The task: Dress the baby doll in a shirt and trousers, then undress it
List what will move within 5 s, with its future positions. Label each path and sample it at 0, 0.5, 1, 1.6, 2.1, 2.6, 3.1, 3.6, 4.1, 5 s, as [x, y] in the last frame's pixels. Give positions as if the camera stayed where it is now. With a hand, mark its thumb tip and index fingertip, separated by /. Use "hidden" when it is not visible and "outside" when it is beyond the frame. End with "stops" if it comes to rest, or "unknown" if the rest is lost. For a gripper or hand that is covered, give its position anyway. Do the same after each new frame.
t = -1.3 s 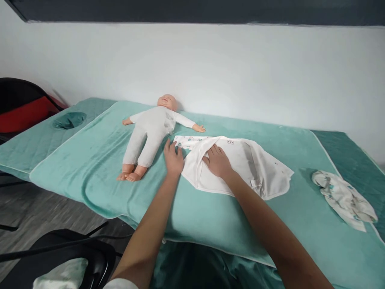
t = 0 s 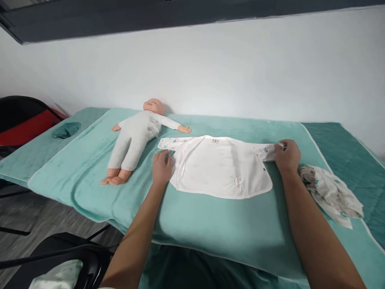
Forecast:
white baby shirt with patterned sleeves: [217, 167] [217, 168] [215, 167] [215, 166] [213, 168] stops
left hand: [169, 156]/[171, 152] [170, 157]/[172, 153] [171, 156]/[173, 154] [174, 159]/[174, 157] [177, 163]/[182, 161] [179, 172]/[175, 182] [177, 170]/[172, 180] [175, 171]/[173, 179] [182, 185]/[181, 190] [181, 182]/[179, 188]
right hand: [277, 146]/[279, 142] [224, 157]/[223, 148] [216, 155]/[223, 145] [210, 166]/[215, 153] [200, 178]/[204, 163] [199, 187]/[197, 173] [193, 205]/[192, 188] [191, 219]/[190, 200] [191, 221]/[190, 202] [231, 203]/[232, 198]

